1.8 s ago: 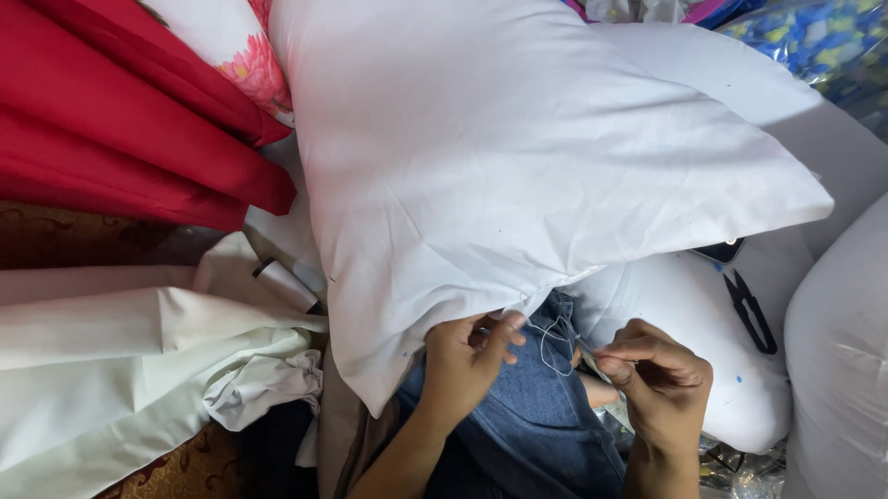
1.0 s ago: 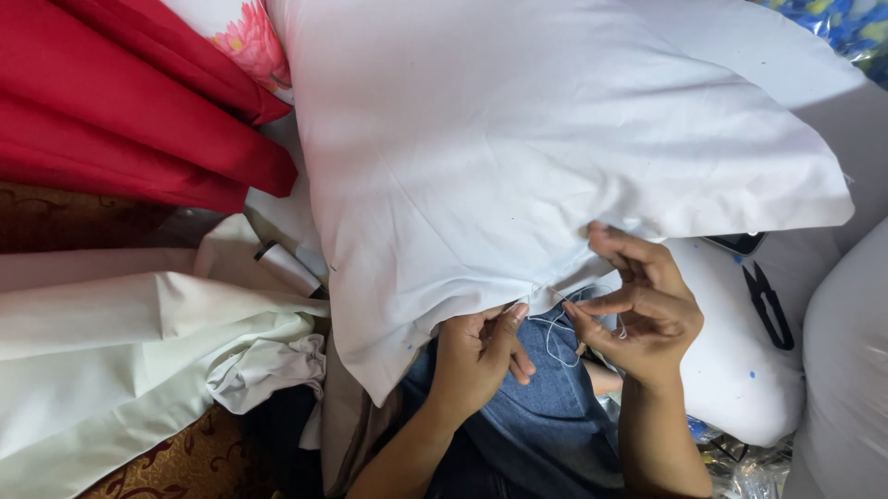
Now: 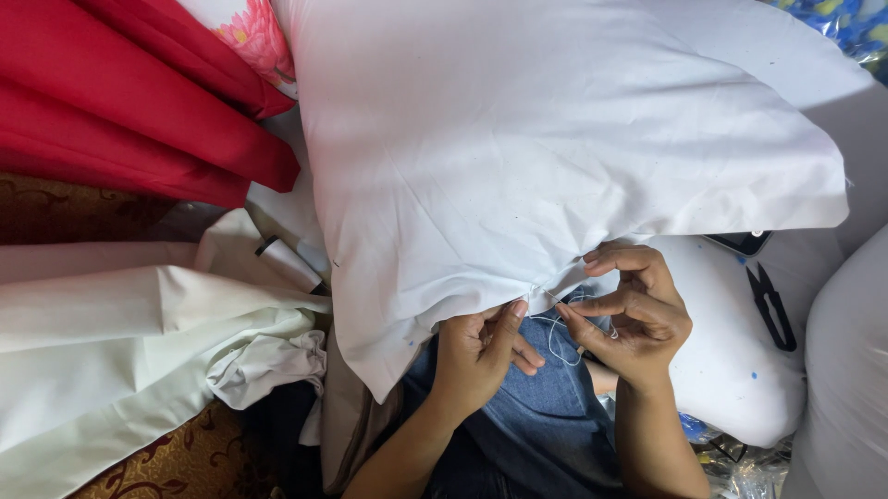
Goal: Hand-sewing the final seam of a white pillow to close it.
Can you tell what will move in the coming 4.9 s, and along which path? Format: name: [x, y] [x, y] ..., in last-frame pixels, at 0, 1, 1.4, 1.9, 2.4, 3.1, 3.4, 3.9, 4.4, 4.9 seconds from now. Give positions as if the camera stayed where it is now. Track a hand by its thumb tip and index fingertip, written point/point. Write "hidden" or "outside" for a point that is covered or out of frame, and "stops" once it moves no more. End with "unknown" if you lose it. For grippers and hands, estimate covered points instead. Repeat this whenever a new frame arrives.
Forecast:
needle with white thread: [559, 306] [555, 301] [554, 291] [556, 286] [556, 285] [552, 283] [548, 283] [539, 287] [551, 290] [551, 290]
left hand: [526, 307]/[533, 306] [538, 315]/[539, 305] [533, 313]/[534, 298] [546, 319]/[539, 295] [544, 311]/[542, 301] [536, 311]/[535, 299] stops
right hand: [558, 307]/[576, 308] [551, 303]/[568, 300] [553, 291]/[574, 280] [560, 281]/[585, 271] [562, 276]/[590, 258] [570, 270]/[598, 254] [561, 273]/[593, 256] [551, 282]/[586, 278] [558, 283]/[583, 274] [563, 271]/[583, 265]

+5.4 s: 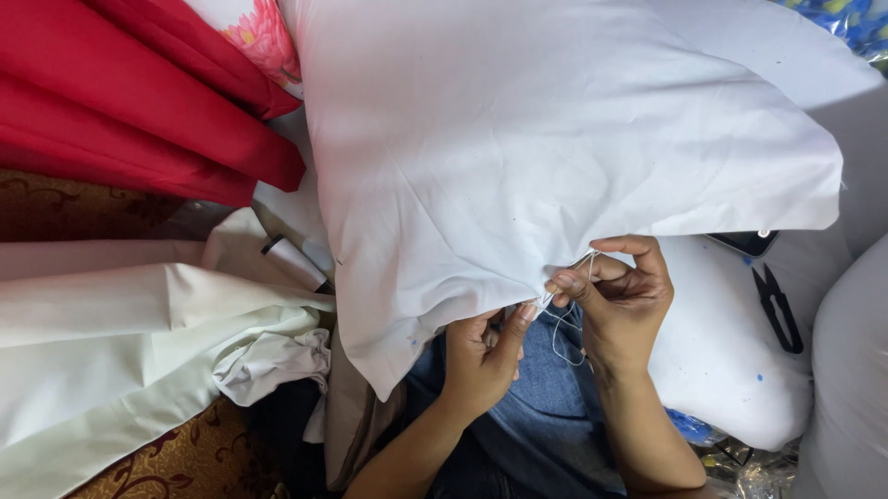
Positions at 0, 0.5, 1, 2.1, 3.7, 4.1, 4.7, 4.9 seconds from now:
needle with white thread: [548, 292] [545, 295] [546, 302] [454, 468] [551, 375] [491, 434] [475, 458] [526, 399]
left hand: [532, 309]/[539, 300] [529, 312]/[539, 302] [529, 315]/[539, 310] [525, 333]/[526, 327] unknown
right hand: [559, 272]/[594, 251] [550, 281]/[563, 268] [573, 328]/[571, 330] outside [555, 357]/[550, 337] [514, 425]/[497, 432] outside [533, 424]/[526, 396]

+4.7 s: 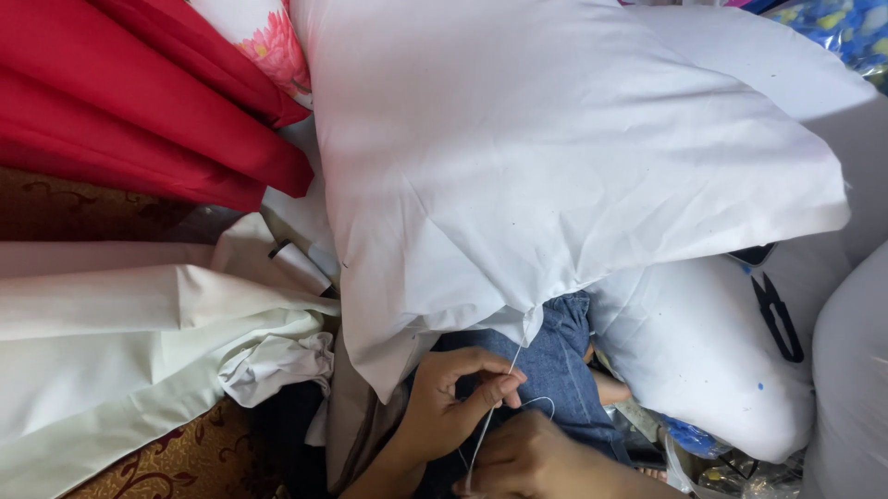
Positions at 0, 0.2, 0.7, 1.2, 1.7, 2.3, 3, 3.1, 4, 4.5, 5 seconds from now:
white pillow: [523, 143] [523, 143] [525, 143] [532, 136] [538, 134] [531, 131] [539, 136] [540, 135] [526, 135] stops
needle with white thread: [477, 450] [528, 395] [679, 284] hidden hidden hidden [569, 305] [570, 312] [582, 309] [579, 302] [575, 300]
left hand: [516, 380]/[522, 382] [527, 416]/[527, 419] [444, 348]/[436, 344] [376, 350]/[389, 351] [407, 390]/[410, 401] [495, 459]/[494, 409] [521, 307]/[519, 329] [529, 304]/[535, 320] [538, 294]/[547, 321] [539, 296]/[547, 314] [538, 296]/[547, 313]
right hand: [465, 498]/[470, 493] [534, 419]/[528, 392] [714, 291]/[705, 275] [759, 165]/[751, 214] [768, 161]/[771, 172] [780, 255]/[756, 280] [566, 320]/[571, 315] [566, 328]/[571, 324] [604, 313]/[602, 311] [577, 302]/[594, 296] [577, 304]/[591, 297]

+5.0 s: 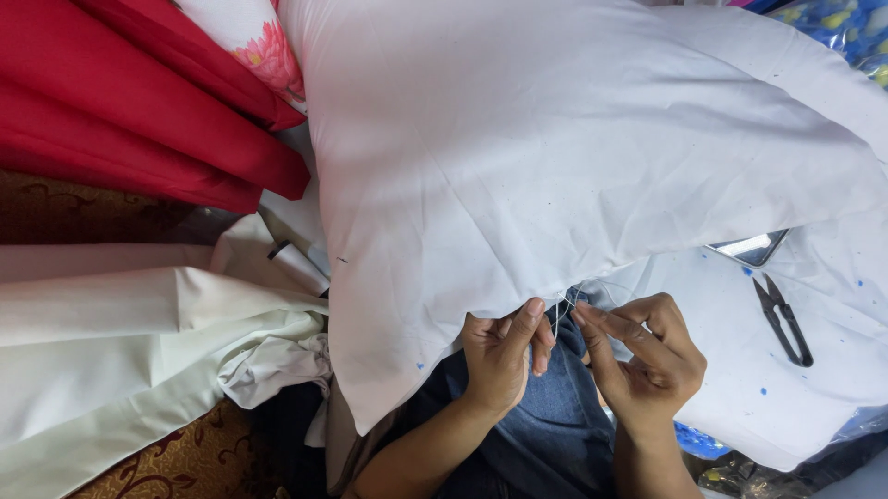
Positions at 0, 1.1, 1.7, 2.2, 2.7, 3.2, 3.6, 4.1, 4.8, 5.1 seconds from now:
needle with white thread: [573, 308] [567, 302] [569, 295] [563, 300] [561, 302] [559, 308] [536, 313] [518, 321] [470, 439] [540, 333]
left hand: [536, 303]/[545, 320] [538, 304]/[543, 322] [543, 302]/[542, 331] [538, 302]/[537, 334] [539, 303]/[535, 338] [543, 306]/[537, 352] [547, 308]/[546, 322] [538, 316]/[537, 310] [516, 310]/[534, 343] [521, 317]/[518, 350]
right hand: [575, 311]/[590, 304] [578, 302]/[578, 300] [611, 279]/[577, 288] [608, 284]/[567, 288] [606, 284]/[564, 290] [585, 292]/[569, 298] [579, 290]/[567, 300] [545, 337]/[532, 332] [492, 481]/[486, 475] [537, 341]/[559, 317]

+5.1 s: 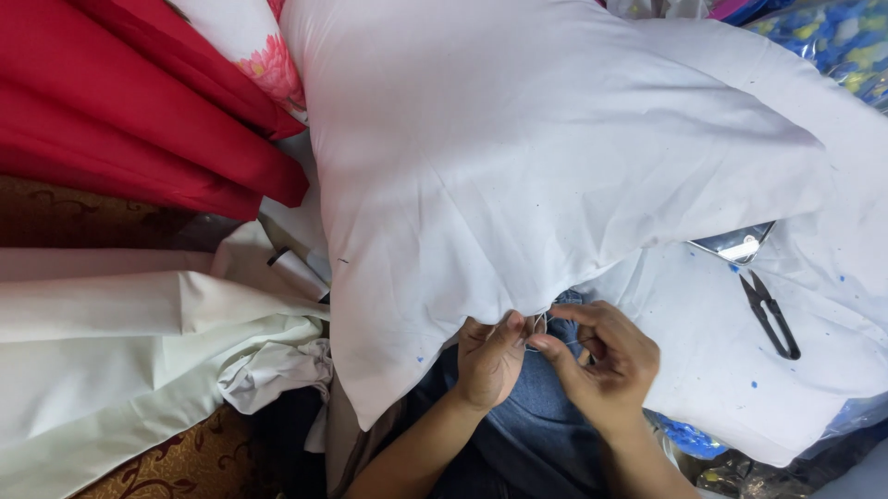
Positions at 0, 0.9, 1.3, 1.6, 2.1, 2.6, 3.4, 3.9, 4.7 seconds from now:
needle with white thread: [536, 330] [449, 455] [521, 333] [499, 383] [500, 428] [584, 367] [555, 306] [562, 291] [552, 287]
left hand: [517, 316]/[515, 349] [508, 315]/[522, 327] [508, 320]/[522, 318] [517, 330]/[516, 337] [548, 319]/[529, 352] [526, 313]/[534, 301] [520, 303]/[511, 336] [512, 300]/[499, 338] [511, 300]/[499, 339]
right hand: [533, 338]/[554, 315] [450, 497]/outside [523, 333]/[533, 319] [490, 390]/[492, 388] [486, 443]/[491, 433] [588, 372]/[591, 353] [558, 304]/[584, 299] [577, 288]/[576, 280] [563, 287]/[565, 281]

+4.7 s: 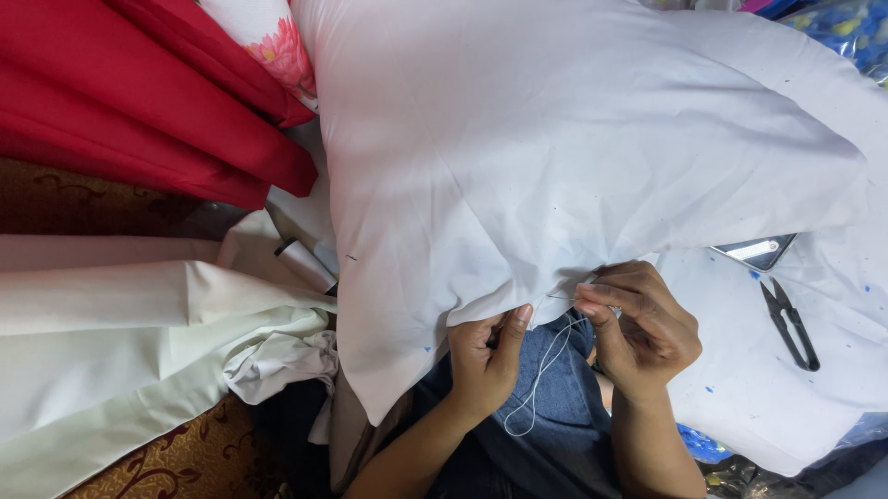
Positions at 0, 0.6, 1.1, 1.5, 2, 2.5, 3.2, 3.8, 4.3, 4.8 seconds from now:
needle with white thread: [572, 298] [572, 298] [567, 299] [574, 296] [571, 296] [564, 299] [569, 300] [565, 300] [568, 298] [548, 323]
left hand: [527, 308]/[512, 348] [527, 309]/[510, 349] [529, 309]/[512, 350] [537, 315]/[537, 316] [539, 313]/[544, 320] [538, 314]/[533, 334] [539, 320]/[536, 334] [538, 323]/[537, 321] [534, 325]/[534, 312] [537, 327]/[537, 312]
right hand: [583, 299]/[586, 292] [586, 298]/[586, 292] [575, 295]/[581, 291] [585, 290]/[597, 280] [586, 282]/[592, 272] [579, 282]/[601, 265] [574, 326]/[628, 315] [533, 345]/[548, 321] [643, 304]/[633, 305] [567, 321]/[559, 320]

